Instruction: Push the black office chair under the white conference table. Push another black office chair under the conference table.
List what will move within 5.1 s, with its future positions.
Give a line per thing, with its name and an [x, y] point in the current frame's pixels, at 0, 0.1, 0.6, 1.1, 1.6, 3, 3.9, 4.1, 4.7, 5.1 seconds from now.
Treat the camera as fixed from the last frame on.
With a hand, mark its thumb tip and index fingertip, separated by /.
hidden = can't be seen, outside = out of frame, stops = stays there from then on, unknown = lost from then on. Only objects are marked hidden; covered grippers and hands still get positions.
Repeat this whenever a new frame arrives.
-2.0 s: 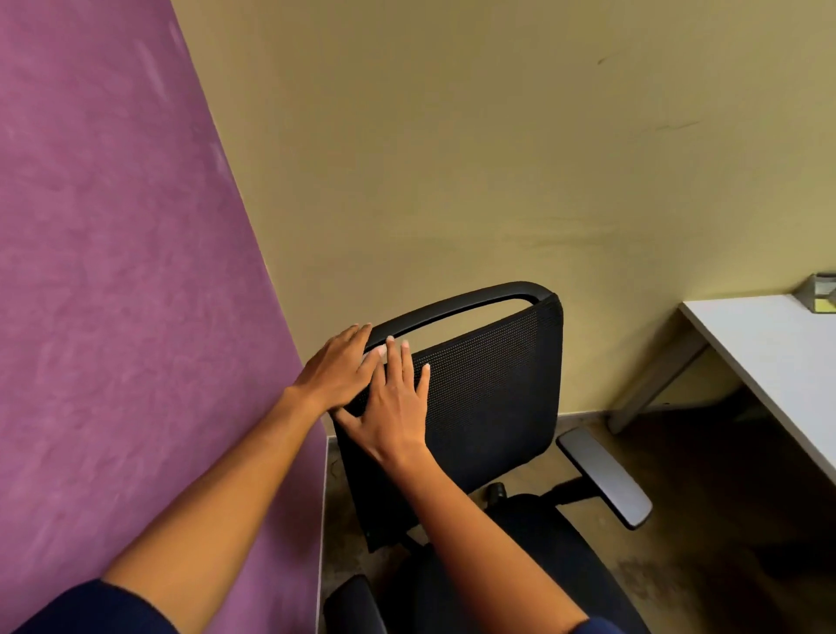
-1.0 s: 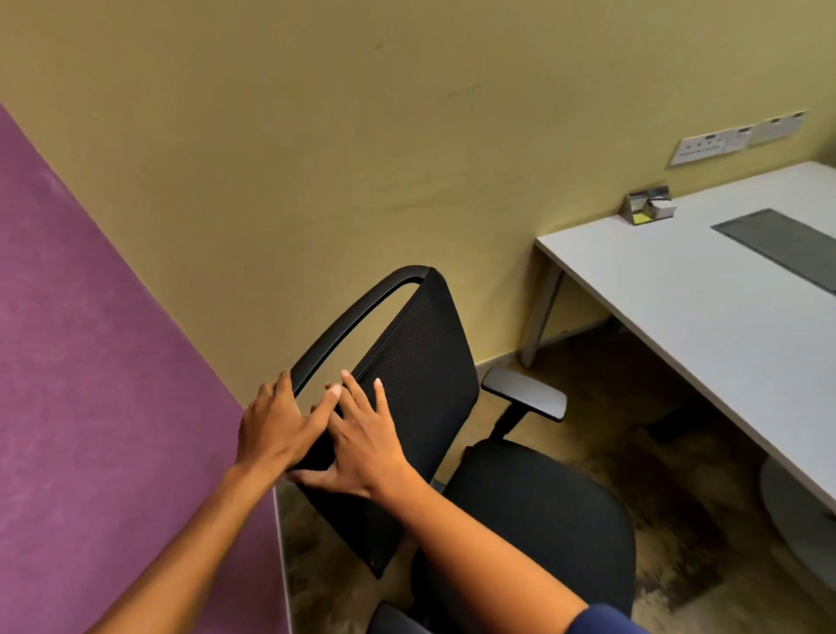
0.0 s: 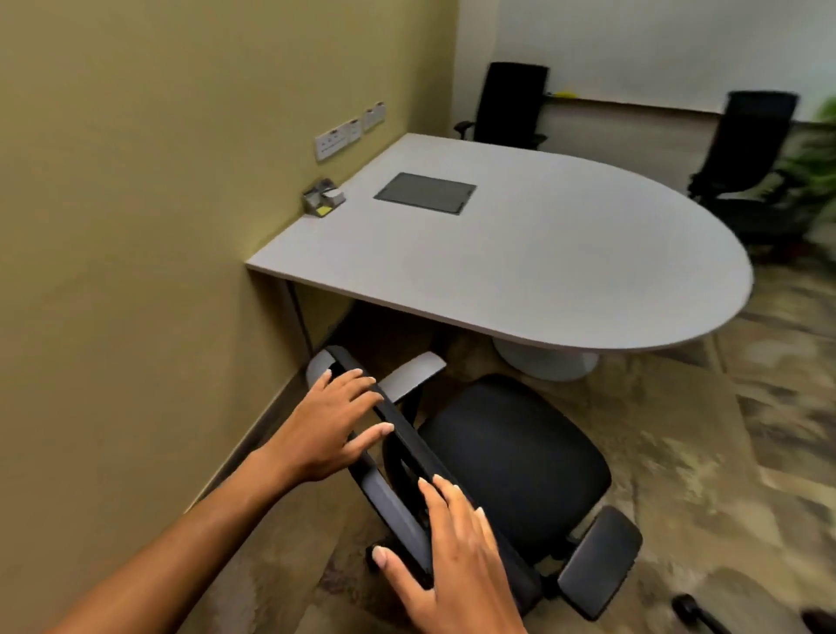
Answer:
black office chair: [464, 490] [460, 478] [442, 476] [370, 491] [337, 434] [342, 284] [348, 246] [338, 237] [300, 231] [300, 231]
left hand: [390, 424]/[377, 406] [409, 429]/[400, 407] [407, 446]/[391, 424] [324, 473]/[304, 455] [300, 413]/[287, 404] [325, 265]/[322, 264] [345, 231]/[337, 239] [341, 218]/[344, 218] [392, 245]/[412, 239] [484, 339]/[523, 323]
right hand: [381, 556]/[415, 468] [397, 523]/[437, 480] [416, 509]/[474, 501] [323, 550]/[392, 526] [310, 467]/[374, 443] [341, 272]/[379, 277] [364, 230]/[392, 245] [360, 217]/[392, 232] [416, 270]/[453, 280] [558, 444]/[623, 481]

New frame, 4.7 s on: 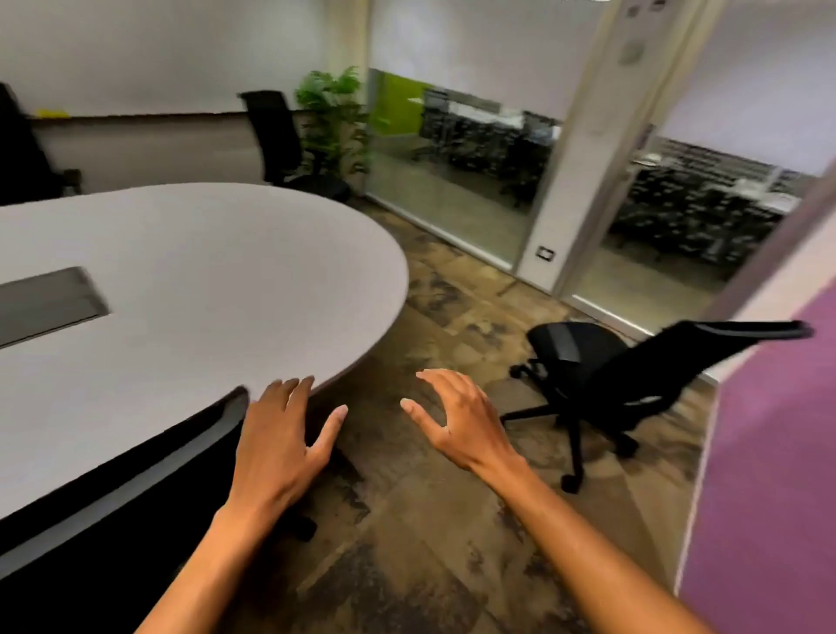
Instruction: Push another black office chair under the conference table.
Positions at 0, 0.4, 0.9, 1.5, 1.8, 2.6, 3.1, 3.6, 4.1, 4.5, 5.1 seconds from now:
black office chair: [627, 379] [627, 379] [627, 379] [627, 379] [627, 379] [681, 393] [682, 388] [679, 387] [665, 396] [639, 394] [598, 390]
left hand: [343, 406]/[310, 382] [559, 388]/[518, 355] [804, 396]/[752, 367] outside outside outside/[785, 344] [824, 347]/[766, 348] [812, 346]/[755, 347] [801, 360]/[738, 362] [779, 360]/[720, 364] [713, 362]/[666, 374]
right hand: [406, 401]/[417, 378] [666, 395]/[668, 380] outside outside outside outside [832, 339]/[818, 348] [817, 345]/[805, 351] [806, 358]/[791, 362] [777, 357]/[756, 361] [715, 349]/[690, 353]

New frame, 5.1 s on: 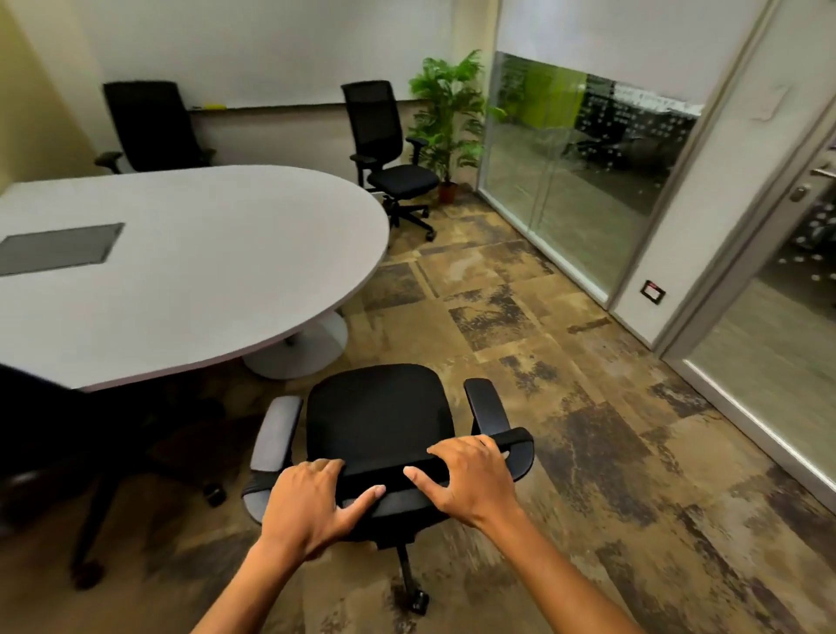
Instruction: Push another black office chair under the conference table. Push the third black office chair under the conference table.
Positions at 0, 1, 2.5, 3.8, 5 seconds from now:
black office chair: [388, 464] [296, 423] [267, 295] [239, 289] hidden
left hand: [381, 482]/[343, 476] [281, 420]/[249, 431] [244, 276]/[225, 303] [361, 232]/[345, 228] [520, 161]/[503, 158]
right hand: [406, 462]/[429, 455] [312, 400]/[334, 396] [271, 262]/[286, 270] [378, 234]/[387, 236] [551, 151]/[556, 153]

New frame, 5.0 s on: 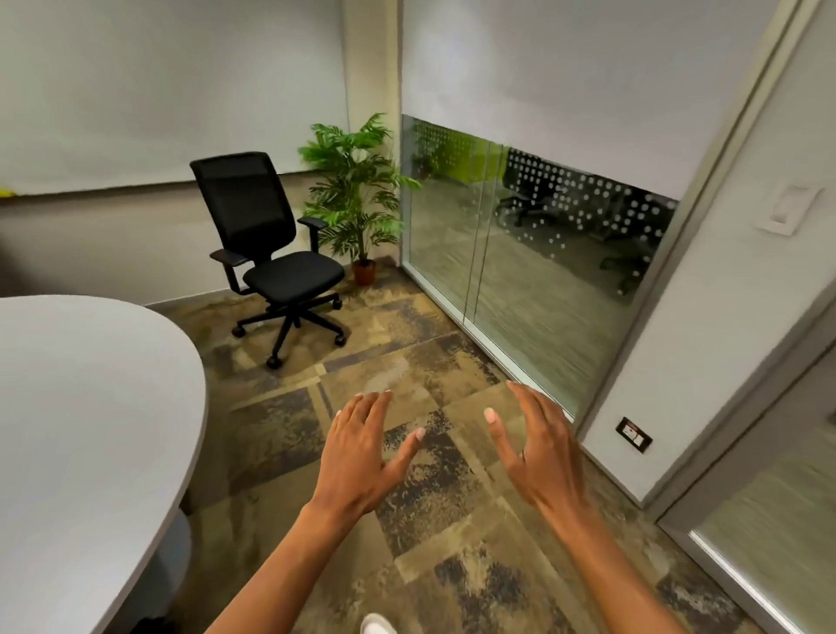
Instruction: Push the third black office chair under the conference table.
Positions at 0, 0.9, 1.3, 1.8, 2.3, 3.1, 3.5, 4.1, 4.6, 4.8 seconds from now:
left hand: [420, 430]/[388, 393] [326, 233]/[305, 229] [271, 192]/[246, 192] [172, 183]/[149, 186] [89, 165]/[65, 170] outside outside outside outside outside
right hand: [492, 408]/[506, 382] [358, 217]/[364, 215] [296, 179]/[298, 179] [201, 166]/[204, 168] [117, 156]/[121, 159] outside outside outside outside outside

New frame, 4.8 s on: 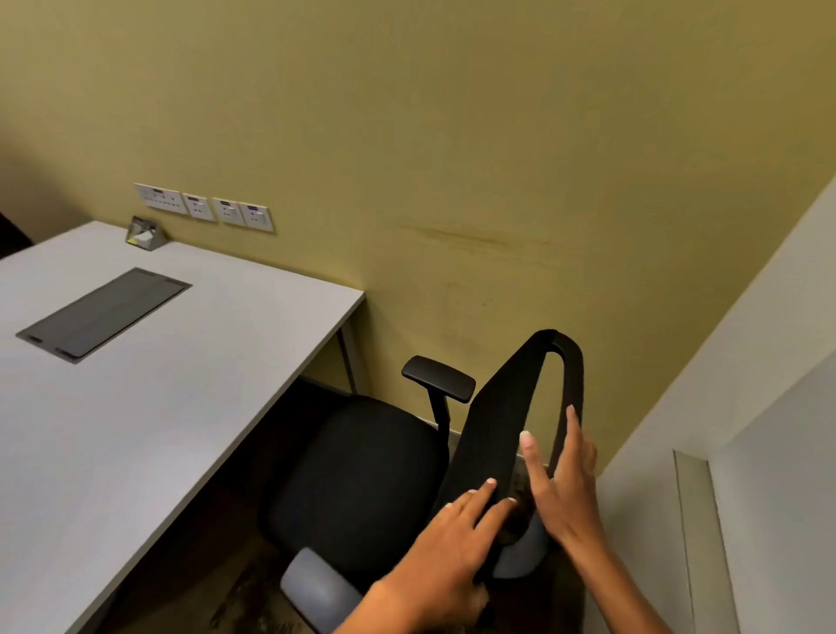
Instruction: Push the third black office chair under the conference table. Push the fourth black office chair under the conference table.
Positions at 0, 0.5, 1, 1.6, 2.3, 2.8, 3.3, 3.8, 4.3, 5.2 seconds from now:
black office chair: [438, 484] [391, 455] [389, 437] [379, 442] [356, 443] [325, 422] [294, 420] [288, 426] [275, 423] [275, 423]
left hand: [486, 582]/[513, 486] [473, 488]/[420, 416] [462, 407]/[416, 387] [420, 412]/[397, 392] [409, 389]/[377, 415] [338, 351]/[302, 379] [281, 335]/[250, 366] [262, 334]/[244, 364] [277, 316]/[220, 329] unknown
right hand: [523, 441]/[566, 402] [469, 388]/[468, 367] [445, 360]/[437, 352] [440, 365]/[433, 365] [405, 351]/[403, 351] [339, 324]/[341, 329] [287, 308]/[292, 318] [276, 304]/[286, 316] [282, 278]/[270, 286] outside

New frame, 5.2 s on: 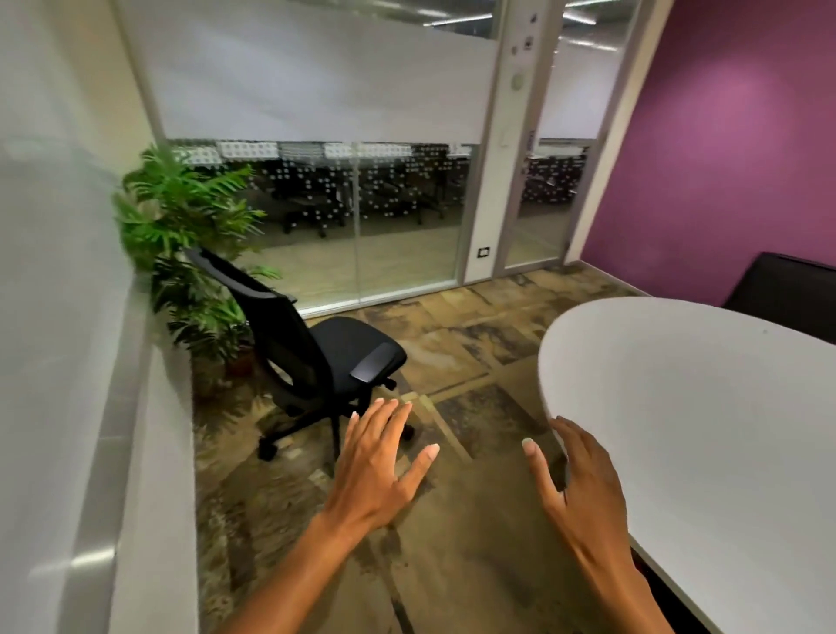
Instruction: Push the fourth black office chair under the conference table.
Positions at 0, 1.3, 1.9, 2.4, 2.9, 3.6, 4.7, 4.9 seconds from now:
black office chair: [313, 359] [313, 359] [216, 266] [237, 266] [251, 267] [310, 284] [397, 345] [420, 353]
left hand: [435, 446]/[411, 403] [189, 236]/[180, 241] [183, 245]/[186, 252] [209, 251]/[211, 260] [231, 264]/[230, 272] [295, 288]/[298, 293] [388, 338]/[396, 337] [411, 347]/[416, 345]
right hand: [530, 442]/[542, 419] [209, 251]/[226, 253] [177, 281]/[204, 259] [219, 286]/[236, 264] [245, 280]/[259, 275] [298, 306]/[317, 294] [380, 349]/[420, 364] [407, 357]/[446, 376]

